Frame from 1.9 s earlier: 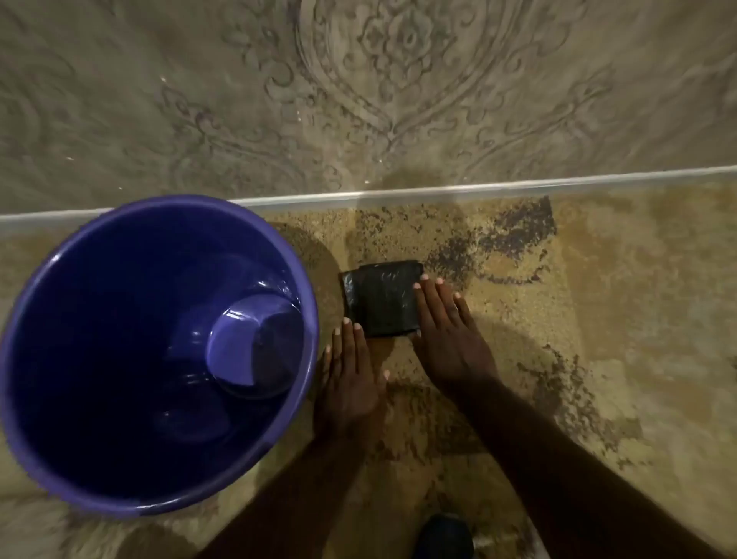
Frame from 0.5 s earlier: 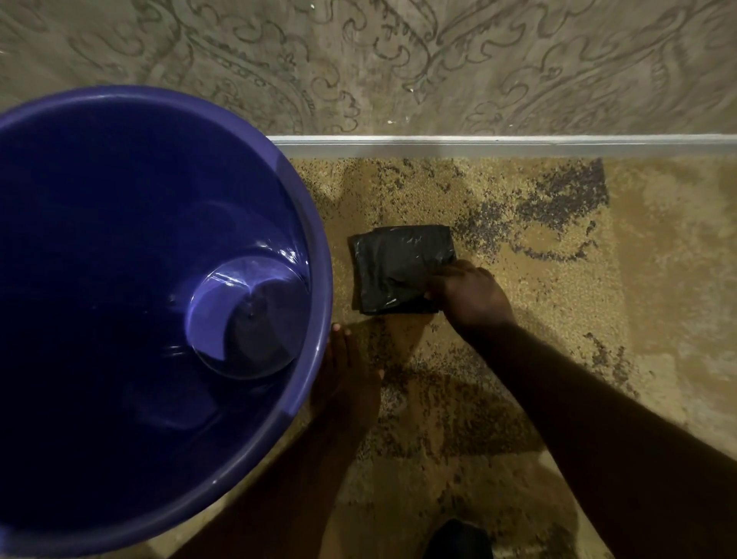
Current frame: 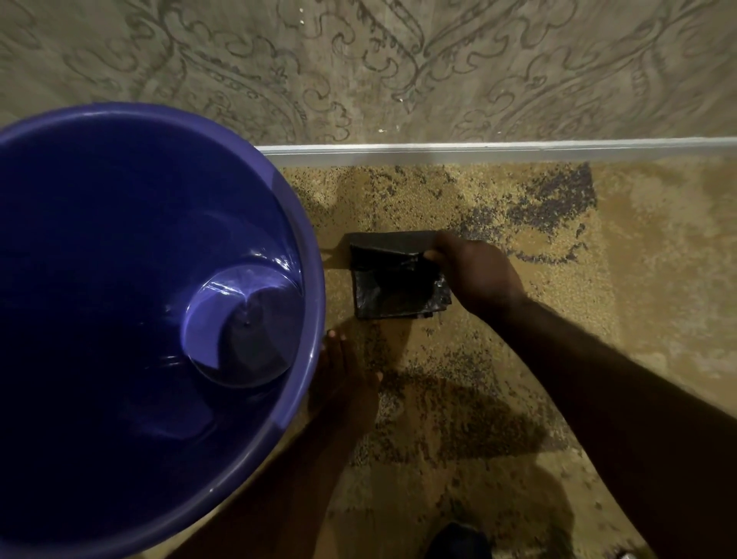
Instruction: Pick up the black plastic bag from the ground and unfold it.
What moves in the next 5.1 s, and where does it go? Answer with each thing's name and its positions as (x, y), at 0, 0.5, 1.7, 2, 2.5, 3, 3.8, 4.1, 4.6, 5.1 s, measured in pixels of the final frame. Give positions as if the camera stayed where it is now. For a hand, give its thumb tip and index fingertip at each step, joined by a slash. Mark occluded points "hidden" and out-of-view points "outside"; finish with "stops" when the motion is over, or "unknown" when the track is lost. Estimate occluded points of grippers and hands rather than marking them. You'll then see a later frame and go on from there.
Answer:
black plastic bag: (395, 248) (415, 224) hidden hidden hidden hidden hidden hidden hidden hidden
left hand: (378, 367)/(342, 330) (398, 337)/(374, 301) unknown
right hand: (429, 253)/(432, 248) (463, 216)/(459, 226) unknown

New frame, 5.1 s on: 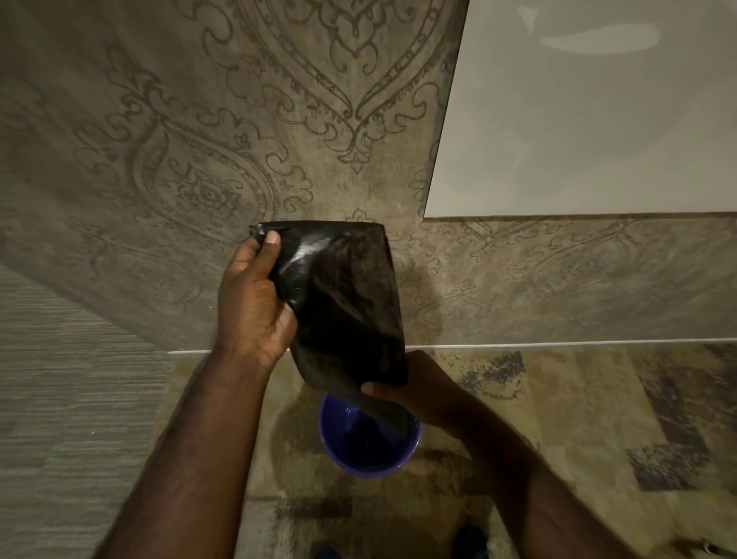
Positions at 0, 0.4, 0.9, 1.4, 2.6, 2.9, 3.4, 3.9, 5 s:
black plastic bag: (343, 311) (378, 372) (373, 339) (366, 351) (392, 385) (370, 374) (358, 352) (354, 366) (386, 375)
left hand: (282, 238)/(290, 226) (265, 280)/(224, 278) (330, 334)/(323, 315) (363, 347)/(341, 321) (335, 389)/(339, 370) (354, 393)/(370, 343) (294, 331)/(278, 315) (265, 351)/(254, 309) (366, 399)/(352, 383)
right hand: (361, 389)/(367, 381) (402, 313)/(405, 305) (416, 302)/(405, 293) (413, 324)/(406, 333) (457, 294)/(444, 294) (357, 336)/(409, 289) (416, 348)/(412, 331) (494, 400)/(483, 388) (426, 343)/(417, 315)

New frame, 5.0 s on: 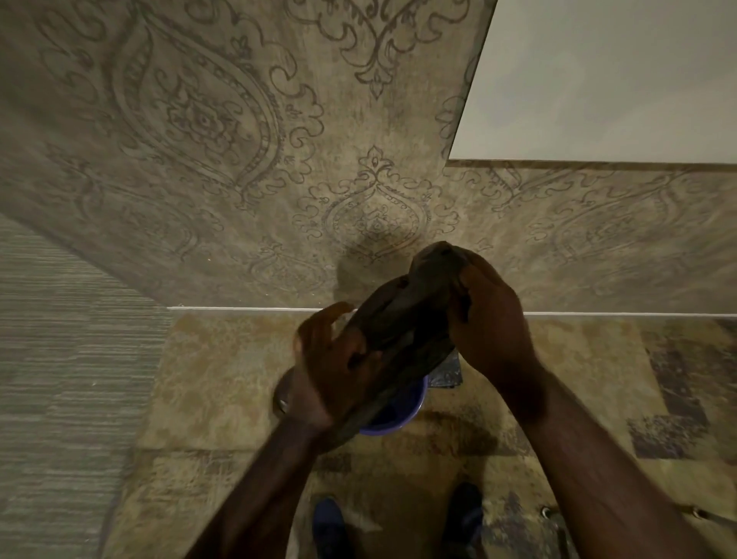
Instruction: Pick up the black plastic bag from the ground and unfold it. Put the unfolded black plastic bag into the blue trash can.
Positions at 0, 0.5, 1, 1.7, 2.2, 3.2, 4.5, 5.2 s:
black plastic bag: (403, 328) (400, 355) (384, 343) (380, 344) (375, 358) (368, 403) (371, 398) (378, 392)
left hand: (379, 354)/(364, 337) (334, 289)/(341, 255) (290, 286)/(292, 248) (283, 293)/(288, 257) (309, 379)/(315, 352) (300, 389)/(290, 348) (323, 391)/(292, 332) (317, 385)/(293, 336)
right hand: (451, 294)/(442, 263) (503, 301)/(502, 280) (486, 313)/(494, 305) (476, 275)/(481, 255) (438, 397)/(436, 392) (441, 373)/(438, 345) (439, 405)/(447, 354) (441, 391)/(451, 344)

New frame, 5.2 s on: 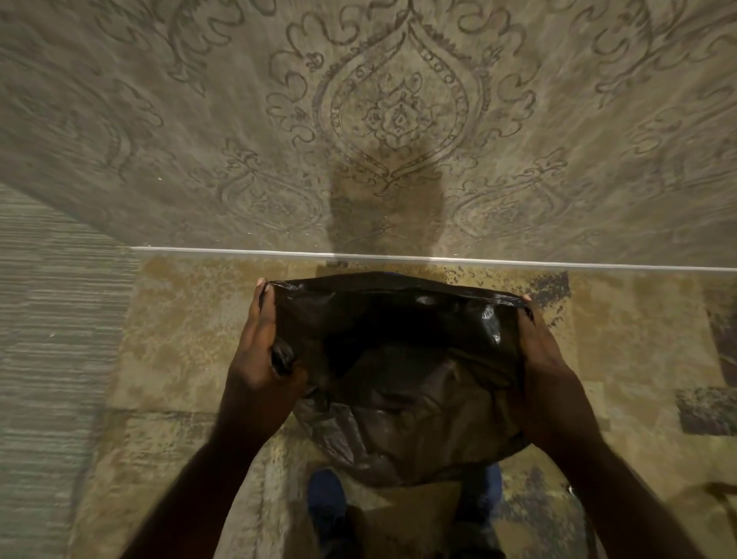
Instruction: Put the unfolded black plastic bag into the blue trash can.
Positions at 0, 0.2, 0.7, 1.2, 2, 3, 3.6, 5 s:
black plastic bag: (398, 375) (397, 361) (396, 351) (387, 345) (384, 321) (384, 323) (384, 329) (384, 345)
left hand: (306, 361)/(265, 288) (314, 356)/(281, 292) (335, 340)/(320, 296) (319, 317)/(317, 300) (315, 307)/(316, 298) (320, 347)/(294, 330) (313, 370)/(315, 367) (345, 419)/(346, 398)
right hand: (491, 375)/(513, 306) (484, 373)/(498, 311) (454, 343)/(462, 300) (439, 314)/(443, 305) (434, 282)/(424, 273) (454, 339)/(461, 329) (464, 366)/(456, 358) (433, 398)/(430, 395)

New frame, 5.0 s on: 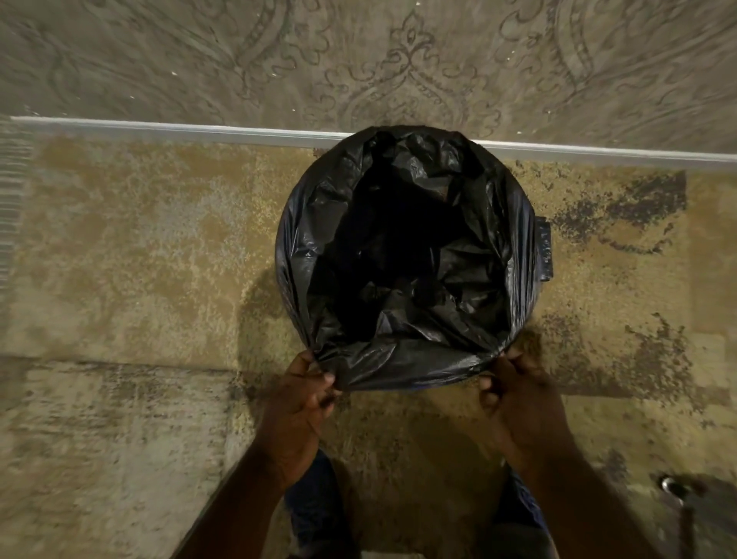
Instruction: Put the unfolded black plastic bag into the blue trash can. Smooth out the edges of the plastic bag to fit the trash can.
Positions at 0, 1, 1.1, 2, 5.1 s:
left hand: (332, 387)/(336, 350) (278, 242)/(302, 259) (274, 249)/(298, 263) (385, 250)/(388, 259) (399, 189)/(401, 197)
right hand: (494, 355)/(493, 351) (550, 249)/(541, 258) (550, 253)/(533, 259) (403, 260)/(399, 259) (363, 339)/(373, 315)

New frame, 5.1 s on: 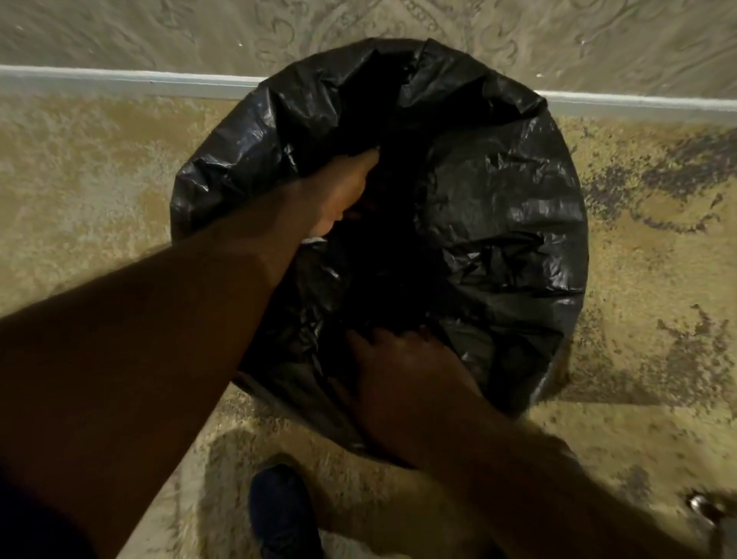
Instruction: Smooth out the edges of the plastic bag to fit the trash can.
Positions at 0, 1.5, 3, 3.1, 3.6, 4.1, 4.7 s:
left hand: (379, 151)/(383, 163) (383, 285)/(366, 270) (344, 256)/(342, 210) (359, 273)/(354, 224) (355, 308)/(336, 228) (347, 198)/(350, 172) (222, 228)/(180, 214)
right hand: (322, 367)/(343, 325) (649, 276)/(595, 288) (400, 295)/(398, 277) (394, 260)/(390, 243) (434, 291)/(415, 199) (351, 394)/(374, 336) (544, 267)/(566, 293)

